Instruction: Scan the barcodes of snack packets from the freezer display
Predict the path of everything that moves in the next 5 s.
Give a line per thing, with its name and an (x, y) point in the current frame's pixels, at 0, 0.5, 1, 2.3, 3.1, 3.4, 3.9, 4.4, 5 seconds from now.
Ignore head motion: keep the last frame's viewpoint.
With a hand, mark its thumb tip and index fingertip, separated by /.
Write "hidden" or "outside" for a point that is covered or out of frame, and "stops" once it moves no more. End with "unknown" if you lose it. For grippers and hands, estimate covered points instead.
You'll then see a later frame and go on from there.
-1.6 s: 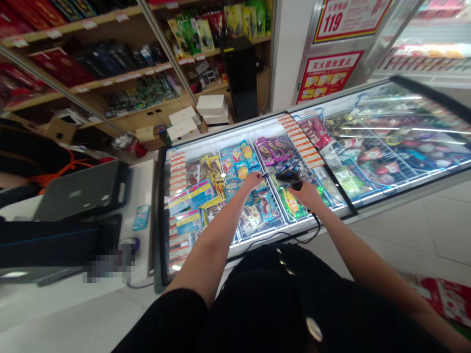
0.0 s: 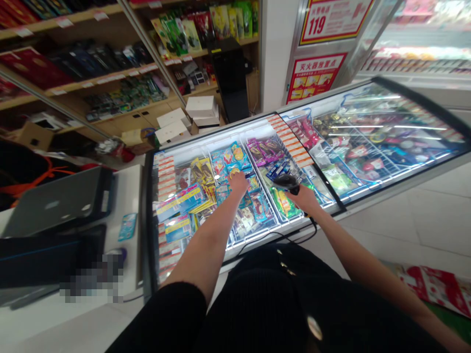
black handheld barcode scanner: (288, 183) (298, 179) (300, 175) (275, 177) (277, 181) (279, 182) (293, 181) (312, 178) (311, 172)
dark blue snack packet: hidden (275, 170) (274, 170) (249, 177) (248, 178) (248, 177) (245, 176) (245, 176) hidden
left hand: (245, 178)/(244, 176) (275, 169)/(270, 169) (270, 169)/(270, 171) (246, 177)/(248, 176) (245, 179)/(244, 178) (247, 180)/(244, 177) (267, 174)/(264, 173) (278, 173)/(275, 171) (275, 170)/(275, 166)
right hand: (286, 193)/(290, 192) (295, 188)/(299, 189) (298, 184)/(301, 185) (274, 187)/(279, 186) (275, 191)/(280, 190) (278, 191)/(283, 191) (292, 191)/(296, 191) (308, 187)/(312, 189) (307, 182)/(310, 184)

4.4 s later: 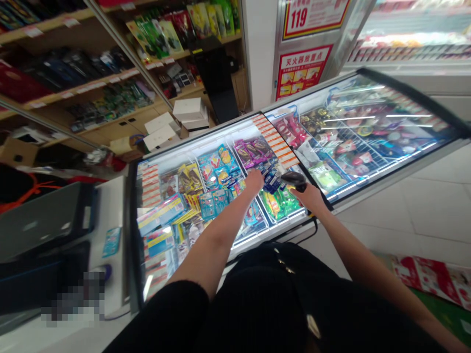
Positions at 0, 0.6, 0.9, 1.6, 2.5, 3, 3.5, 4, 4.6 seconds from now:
black handheld barcode scanner: (295, 180) (293, 175) (285, 175) (268, 179) (270, 189) (280, 186) (296, 182) (299, 181) (278, 179)
dark blue snack packet: (266, 176) (263, 171) (258, 172) (242, 180) (234, 183) hidden hidden hidden hidden
dark blue snack packet: hidden hidden hidden hidden hidden hidden (263, 174) (261, 171) (251, 176)
left hand: (263, 176)/(261, 175) (260, 174)/(259, 169) (255, 175)/(255, 171) (240, 184)/(240, 180) (233, 187)/(232, 184) (245, 182)/(241, 178) (261, 177)/(259, 171) (256, 172)/(257, 172) (247, 179)/(248, 178)
right hand: (291, 190)/(295, 192) (290, 185)/(293, 187) (282, 185)/(287, 186) (267, 189)/(272, 190) (268, 198)/(273, 200) (278, 197)/(282, 199) (292, 192)/(296, 195) (294, 191)/(298, 194) (277, 189)/(281, 189)

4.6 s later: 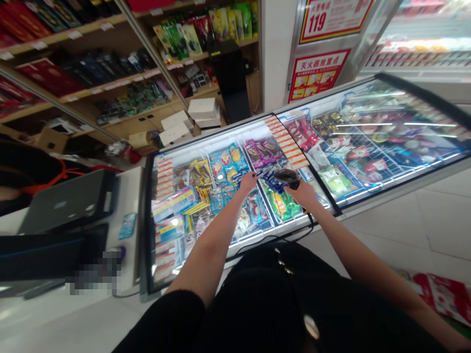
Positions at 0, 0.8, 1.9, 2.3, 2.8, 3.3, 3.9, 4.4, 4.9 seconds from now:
black handheld barcode scanner: (288, 177) (275, 182) (283, 183) (293, 180) (308, 180) (305, 178) (285, 179) (273, 183) (271, 185)
dark blue snack packet: (261, 175) (249, 180) (245, 181) (237, 181) hidden hidden hidden hidden hidden
dark blue snack packet: hidden hidden hidden hidden (270, 171) (270, 167) (257, 176) (249, 182) (248, 183)
left hand: (256, 176)/(257, 176) (248, 181)/(249, 181) (244, 184)/(246, 185) (256, 179)/(257, 176) (264, 175)/(266, 171) (262, 171)/(264, 168) (252, 179)/(255, 176) (244, 184)/(247, 180) (243, 186)/(246, 182)
right hand: (285, 187)/(290, 188) (274, 192)/(279, 193) (281, 192)/(286, 193) (289, 189)/(294, 191) (303, 189)/(306, 190) (301, 187)/(305, 189) (283, 189)/(288, 189) (271, 193)/(277, 193) (269, 195)/(275, 195)

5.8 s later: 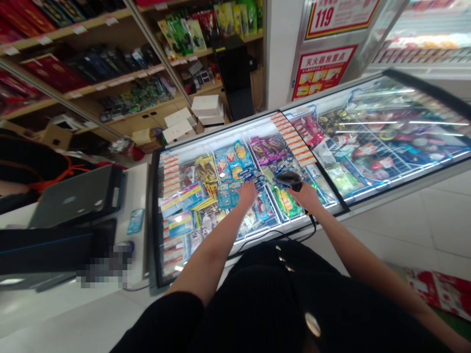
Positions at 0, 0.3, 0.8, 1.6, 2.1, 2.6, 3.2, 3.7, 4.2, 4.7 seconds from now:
black handheld barcode scanner: (290, 179) (298, 177) (312, 173) (306, 171) (285, 175) (277, 178) (277, 179) (286, 177) (302, 172) (314, 169)
dark blue snack packet: hidden hidden (286, 164) (279, 164) (261, 173) (252, 177) (250, 180) (254, 185) (261, 179) (261, 179)
left hand: (254, 188)/(253, 187) (265, 179)/(264, 177) (279, 168)/(276, 168) (269, 167)/(269, 167) (255, 174)/(257, 173) (249, 177)/(250, 176) (249, 179)/(249, 178) (260, 194)/(259, 190) unknown
right hand: (288, 189)/(292, 191) (295, 186)/(299, 188) (309, 181)/(312, 184) (304, 180)/(307, 182) (284, 185)/(289, 185) (275, 188)/(281, 188) (275, 189)/(280, 189) (283, 188)/(288, 189) (297, 182)/(301, 184) (309, 179)/(312, 182)

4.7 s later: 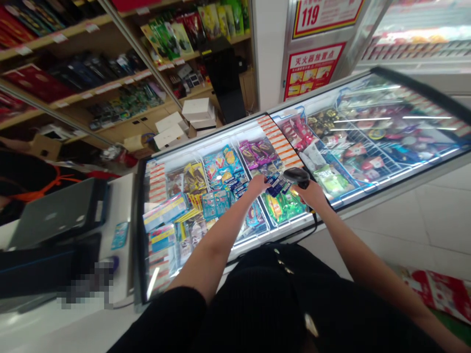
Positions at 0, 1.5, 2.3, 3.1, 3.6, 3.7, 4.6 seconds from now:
black handheld barcode scanner: (297, 176) (264, 184) (258, 188) (275, 190) (288, 186) (293, 184) (298, 179)
dark blue snack packet: (272, 179) (241, 187) (234, 188) (232, 181) stops
left hand: (270, 185)/(266, 182) (237, 186)/(240, 187) (229, 188)/(231, 189) (227, 182)/(229, 179) (253, 175)/(252, 171) (264, 177)/(261, 174) (268, 180)/(269, 177)
right hand: (293, 187)/(297, 189) (263, 195)/(269, 196) (256, 200)/(263, 198) (272, 201)/(279, 202) (284, 196)/(289, 198) (288, 195)/(293, 198) (294, 190)/(299, 194)

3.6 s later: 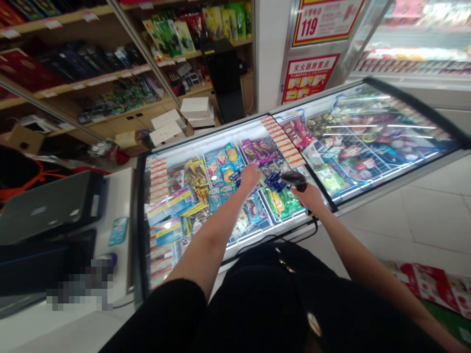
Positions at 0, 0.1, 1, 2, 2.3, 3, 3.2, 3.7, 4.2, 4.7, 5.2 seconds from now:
black handheld barcode scanner: (295, 179) (300, 178) (304, 174) (287, 175) (278, 177) (274, 180) (277, 181) (293, 177) (301, 172) stops
dark blue snack packet: (273, 179) (273, 179) (277, 173) (261, 176) (248, 177) (241, 176) (242, 176) (238, 177) stops
dark blue snack packet: hidden hidden hidden hidden hidden hidden hidden (272, 180) (275, 177) (277, 172) (277, 171)
left hand: (259, 170)/(258, 167) (270, 172)/(267, 170) (274, 175)/(274, 173) (257, 178)/(257, 176) (243, 180)/(242, 179) (236, 180)/(235, 180) (239, 178)/(238, 178) (262, 177)/(259, 175) (272, 179)/(268, 179) (272, 174)/(270, 173) (271, 174)/(270, 173)
right hand: (292, 189)/(296, 192) (295, 188)/(300, 191) (300, 183)/(304, 188) (285, 185)/(289, 186) (276, 186)/(281, 186) (271, 190)/(276, 191) (274, 191)/(279, 192) (289, 186)/(293, 190) (298, 182)/(302, 186) stops

